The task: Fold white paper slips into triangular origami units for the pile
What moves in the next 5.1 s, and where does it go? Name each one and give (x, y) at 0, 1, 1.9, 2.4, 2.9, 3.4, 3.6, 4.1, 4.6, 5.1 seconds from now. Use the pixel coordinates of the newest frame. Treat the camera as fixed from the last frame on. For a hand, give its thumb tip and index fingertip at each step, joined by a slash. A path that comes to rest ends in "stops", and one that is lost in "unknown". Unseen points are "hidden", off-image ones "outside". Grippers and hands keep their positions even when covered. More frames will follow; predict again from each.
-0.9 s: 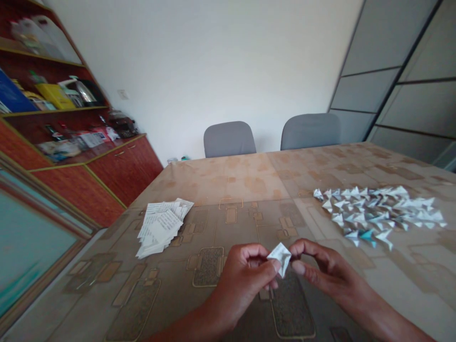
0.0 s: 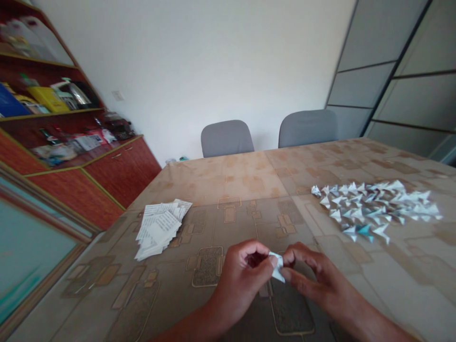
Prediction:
left hand: (279, 260)/(275, 270) (271, 247)/(266, 259) (280, 283)/(276, 274) (275, 275)/(277, 276) (273, 270)/(274, 272) (270, 270)/(272, 270) (269, 270)/(272, 270) (270, 269)/(270, 263) (273, 283)/(277, 283) (258, 266)/(268, 255)
right hand: (282, 267)/(286, 278) (285, 261)/(288, 265) (285, 271)/(292, 280) (291, 266)/(291, 275) (291, 267)/(290, 273) (293, 265)/(290, 270) (291, 262)/(292, 269) (289, 267)/(288, 271) (288, 264)/(287, 269) (283, 263)/(284, 266)

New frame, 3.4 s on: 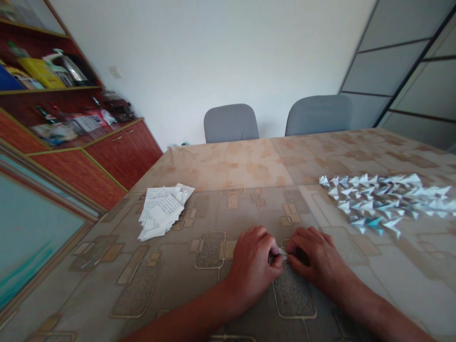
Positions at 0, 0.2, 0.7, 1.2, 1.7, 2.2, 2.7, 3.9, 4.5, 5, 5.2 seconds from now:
left hand: (272, 256)/(274, 257) (271, 256)/(274, 257) (272, 255)/(273, 250) (275, 269)/(279, 269) (261, 252)/(271, 242) (282, 248)/(281, 258) (288, 251)/(284, 250) (290, 255)/(284, 257) (291, 263)/(281, 260) (295, 267)/(279, 258) (294, 268)/(278, 257)
right hand: (295, 253)/(292, 258) (294, 250)/(294, 257) (291, 254)/(291, 259) (290, 252)/(289, 256) (286, 250)/(286, 254) (285, 245)/(290, 251) (289, 246)/(294, 258) (288, 254)/(290, 265) (291, 261)/(291, 256) stops

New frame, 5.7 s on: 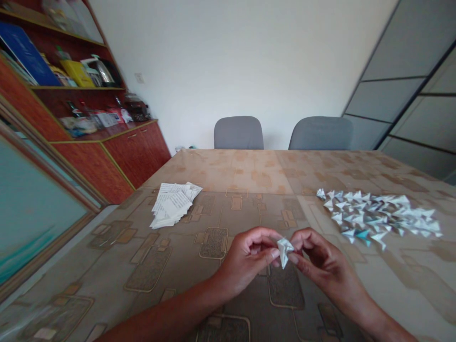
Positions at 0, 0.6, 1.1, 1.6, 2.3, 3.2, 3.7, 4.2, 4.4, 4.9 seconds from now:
small folded white paper origami unit: (284, 251) (285, 252) (277, 247) (280, 250) (277, 247) (278, 251) (280, 252) (279, 256) (280, 256) (278, 260)
left hand: (284, 253)/(284, 243) (284, 261)/(285, 257) (279, 255)/(274, 253) (278, 257)/(274, 258) (284, 251)/(268, 244) (284, 251)/(277, 254) (284, 263)/(281, 258) (284, 268)/(280, 259) (284, 268)/(282, 262) (282, 272)/(281, 270)
right hand: (290, 252)/(294, 253) (290, 252)/(295, 255) (288, 260)/(286, 263) (287, 257)/(290, 265) (285, 252)/(287, 252) (283, 252)/(282, 261) (285, 252)/(289, 268) (286, 262)/(281, 259) (287, 261)/(285, 262) (285, 261)/(286, 267)

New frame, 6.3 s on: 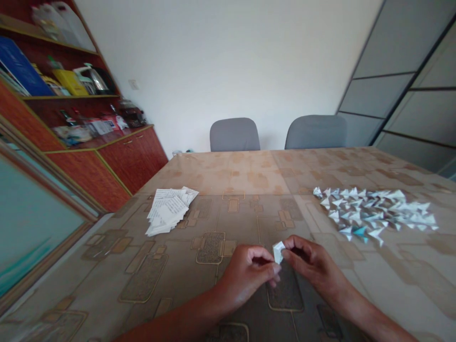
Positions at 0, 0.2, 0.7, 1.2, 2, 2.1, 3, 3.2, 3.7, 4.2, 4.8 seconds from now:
small folded white paper origami unit: (279, 252) (274, 250) (280, 253) (277, 259) (276, 255) (275, 257) (274, 265) (272, 259) stops
left hand: (283, 267)/(277, 273) (280, 262)/(276, 270) (281, 262)/(275, 262) (279, 256)/(270, 262) (276, 253)/(272, 257) (276, 253)/(270, 259) (275, 259)/(270, 255) (264, 253)/(266, 251) (271, 270)/(270, 270) (267, 266)/(268, 267) (269, 264)/(269, 265)
right hand: (281, 250)/(281, 260) (285, 245)/(283, 257) (280, 258)/(282, 268) (279, 253)/(282, 265) (280, 253)/(280, 260) (279, 253)/(280, 262) (280, 262)/(276, 265) (277, 260)/(279, 265) (274, 264)/(282, 272) (276, 263)/(275, 268) (276, 256)/(277, 263)

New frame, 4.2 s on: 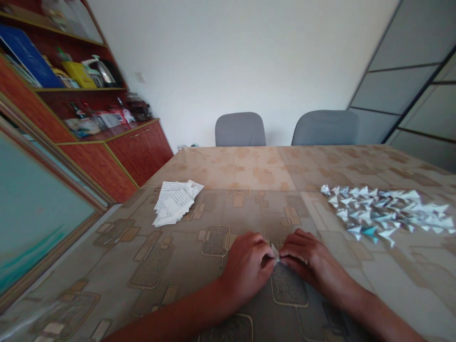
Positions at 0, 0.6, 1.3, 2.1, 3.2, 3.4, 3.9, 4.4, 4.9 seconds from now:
small folded white paper origami unit: (276, 256) (276, 257) (276, 254) (274, 249) (279, 258) (281, 256) (280, 253) (280, 246) (283, 256)
left hand: (272, 260)/(272, 262) (273, 259)/(274, 260) (275, 272)/(269, 274) (272, 253)/(267, 259) (276, 252)/(276, 257) (278, 251)/(278, 254) (279, 247)/(277, 251) (282, 247)/(270, 248) (284, 250)/(279, 256)
right hand: (280, 259)/(279, 263) (281, 252)/(281, 258) (278, 261)/(285, 270) (277, 255)/(281, 261) (280, 249)/(285, 258) (283, 247)/(286, 257) (285, 244)/(288, 255) (287, 246)/(285, 245) (290, 249)/(288, 256)

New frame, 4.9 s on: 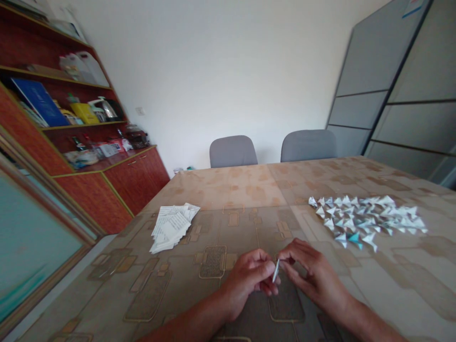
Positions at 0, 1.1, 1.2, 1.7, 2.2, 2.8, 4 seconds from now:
left hand: (276, 263)/(274, 271) (279, 265)/(279, 274) (277, 262)/(277, 271) (278, 262)/(273, 267) (276, 260)/(272, 267) (276, 261)/(272, 267) (273, 263)/(272, 259)

